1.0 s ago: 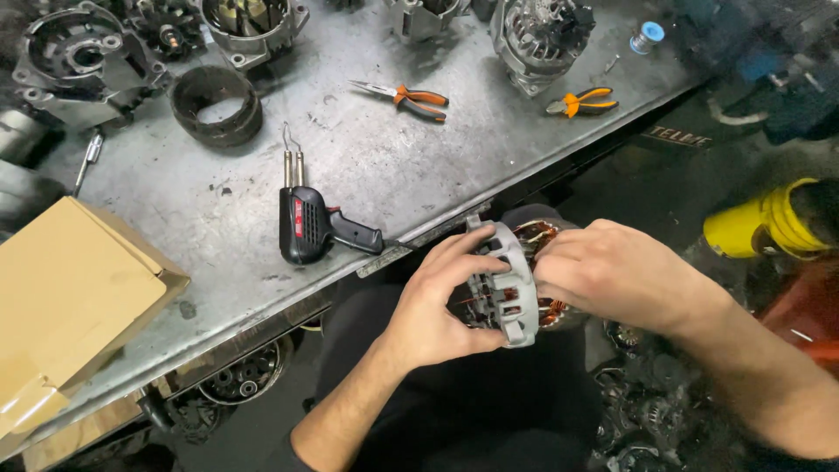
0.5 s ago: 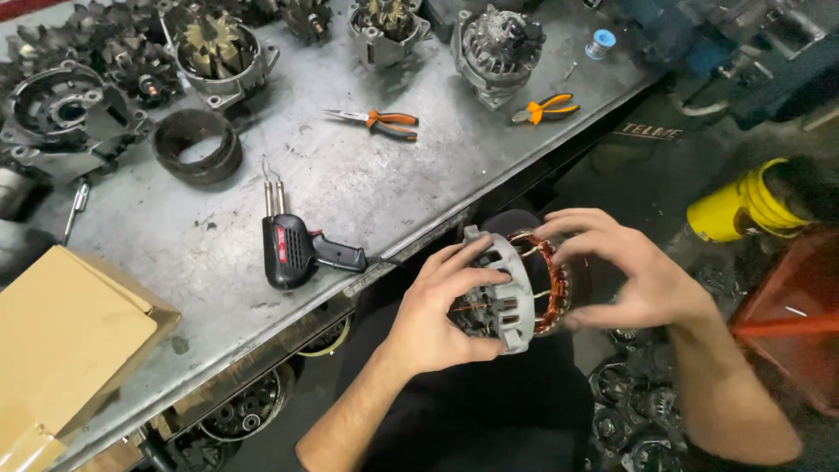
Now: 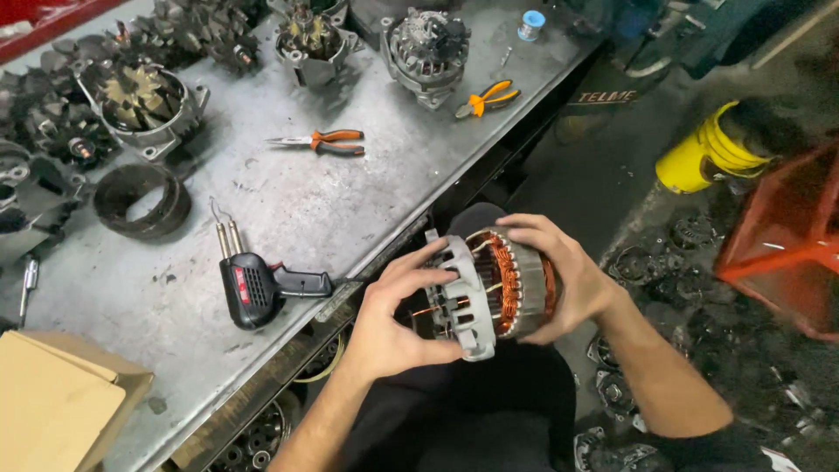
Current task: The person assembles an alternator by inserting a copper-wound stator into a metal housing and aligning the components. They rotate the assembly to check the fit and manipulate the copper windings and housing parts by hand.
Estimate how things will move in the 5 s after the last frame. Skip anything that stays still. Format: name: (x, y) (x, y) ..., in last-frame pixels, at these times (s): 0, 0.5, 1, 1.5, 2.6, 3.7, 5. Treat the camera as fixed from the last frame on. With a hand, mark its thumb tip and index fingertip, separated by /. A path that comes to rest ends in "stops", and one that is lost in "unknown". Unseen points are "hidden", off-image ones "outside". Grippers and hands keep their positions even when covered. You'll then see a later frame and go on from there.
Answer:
gray metal alternator housing: (459, 299) (473, 241) (467, 138) (418, 81) (480, 205) (470, 190) (474, 183)
copper-wound stator: (520, 282) (532, 228) (519, 126) (454, 57) (473, 152) (471, 145) (481, 136)
left hand: (465, 346)/(455, 275) (462, 291)/(457, 222) (456, 174)/(455, 126) (441, 107)/(387, 53) (526, 207)/(410, 197) (463, 227)/(407, 193) (425, 190)/(432, 223)
right hand: (516, 345)/(509, 234) (542, 293)/(530, 174) (533, 181)/(514, 80) (490, 94)/(432, 13) (523, 142)/(424, 143) (520, 145)/(421, 155) (518, 130)/(433, 157)

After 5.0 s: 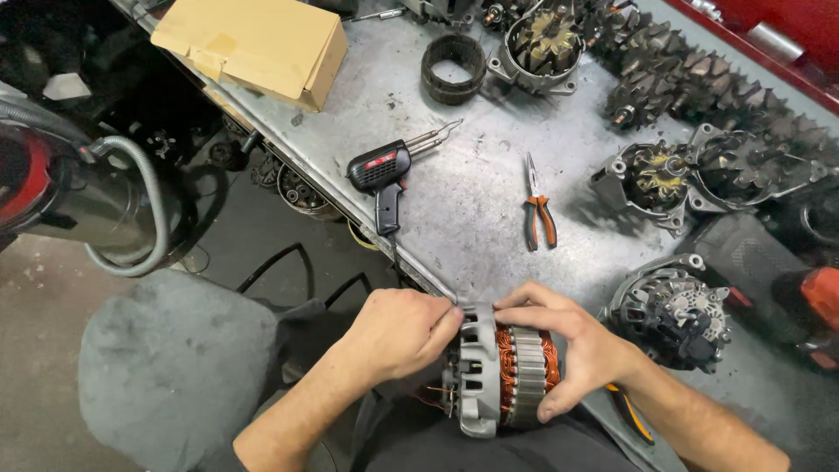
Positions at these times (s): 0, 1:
gray metal alternator housing: (475, 370) (491, 376)
left hand: (456, 317)/(432, 328) (478, 446)/(488, 297)
right hand: (542, 420)/(496, 323) (544, 456)/(536, 282)

